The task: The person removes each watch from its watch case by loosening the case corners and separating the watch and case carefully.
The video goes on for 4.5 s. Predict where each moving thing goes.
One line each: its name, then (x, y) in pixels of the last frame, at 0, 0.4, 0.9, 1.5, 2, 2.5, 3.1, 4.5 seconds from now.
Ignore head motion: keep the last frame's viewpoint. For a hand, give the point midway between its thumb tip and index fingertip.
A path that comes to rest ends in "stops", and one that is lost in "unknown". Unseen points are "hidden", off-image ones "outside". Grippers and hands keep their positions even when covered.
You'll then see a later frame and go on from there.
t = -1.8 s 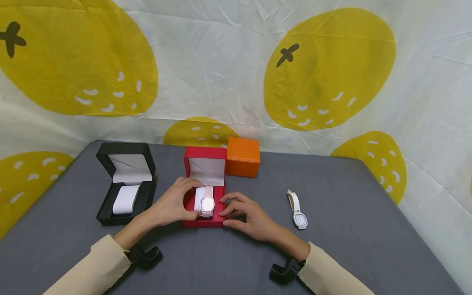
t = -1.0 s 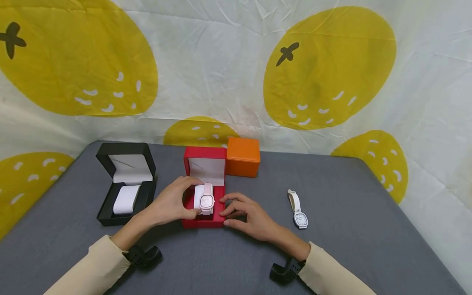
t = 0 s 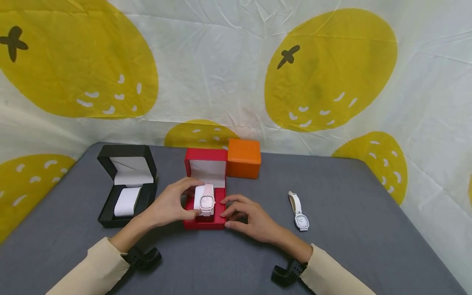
pink wristwatch: (207, 202) (210, 200) (222, 203) (242, 215) (245, 217) (248, 218) (249, 220) (251, 222)
white watch cushion: (202, 199) (205, 199) (217, 200) (236, 211) (239, 213) (240, 214) stops
left hand: (206, 200) (210, 200) (222, 201) (240, 212) (242, 214) (244, 217) (245, 220) (246, 221)
right hand: (228, 223) (228, 226) (241, 214) (248, 213) (246, 215) stops

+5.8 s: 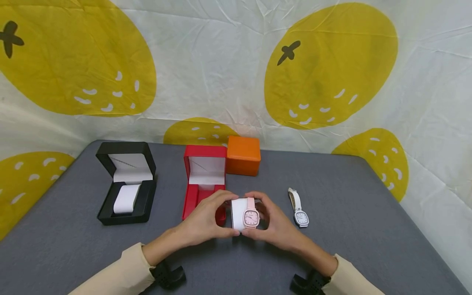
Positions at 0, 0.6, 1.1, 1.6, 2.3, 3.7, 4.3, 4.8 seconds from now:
pink wristwatch: (251, 216) (251, 221) (251, 219) (254, 216) (263, 208) (267, 210) (286, 198) (315, 199)
white watch cushion: (240, 214) (241, 219) (240, 217) (239, 214) (233, 205) (228, 200) (227, 199) (220, 195)
left hand: (244, 217) (244, 220) (245, 219) (242, 216) (234, 206) (228, 200) (228, 200) (221, 197)
right hand: (249, 214) (248, 219) (247, 217) (251, 214) (260, 204) (266, 207) (284, 195) (311, 197)

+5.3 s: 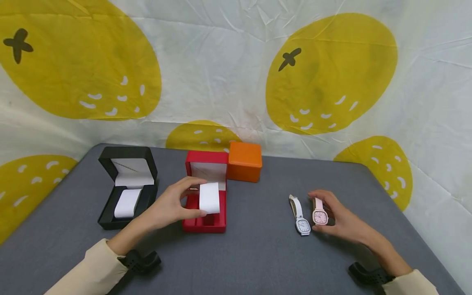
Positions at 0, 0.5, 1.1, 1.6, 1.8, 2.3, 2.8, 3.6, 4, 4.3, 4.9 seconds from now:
right hand: (317, 213) (316, 216) (320, 218) (314, 197) (288, 203) (233, 227) (226, 227) stops

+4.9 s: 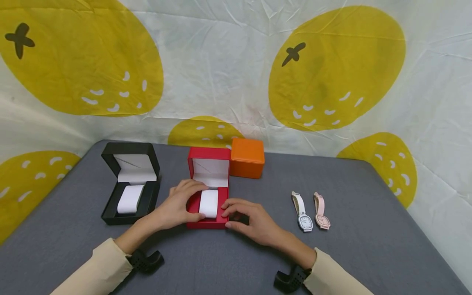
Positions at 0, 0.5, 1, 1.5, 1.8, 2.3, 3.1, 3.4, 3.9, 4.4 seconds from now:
white watch cushion: (209, 203) (208, 203) (209, 203) (208, 204) (208, 204) (207, 203) (201, 185) (198, 177) (198, 174) (197, 170)
red watch box: (209, 188) (209, 188) (209, 188) (209, 188) (209, 189) (209, 188) (204, 170) (200, 162) (200, 160) (199, 156)
left hand: (211, 203) (212, 201) (212, 202) (198, 201) (198, 207) (200, 207) (194, 188) (191, 180) (191, 175) (190, 171)
right hand: (229, 223) (229, 223) (228, 223) (232, 210) (230, 211) (227, 212) (222, 193) (219, 184) (216, 180) (215, 176)

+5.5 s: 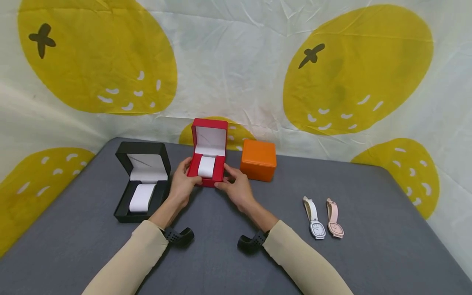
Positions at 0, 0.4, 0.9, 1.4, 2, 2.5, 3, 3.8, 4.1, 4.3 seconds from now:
left hand: (200, 168) (199, 169) (200, 169) (198, 162) (242, 168) (248, 171) (249, 170) (250, 170) (248, 173) (247, 177)
right hand: (224, 173) (224, 174) (225, 176) (231, 177) (269, 170) (276, 170) (273, 169) (272, 173) (273, 175) (274, 179)

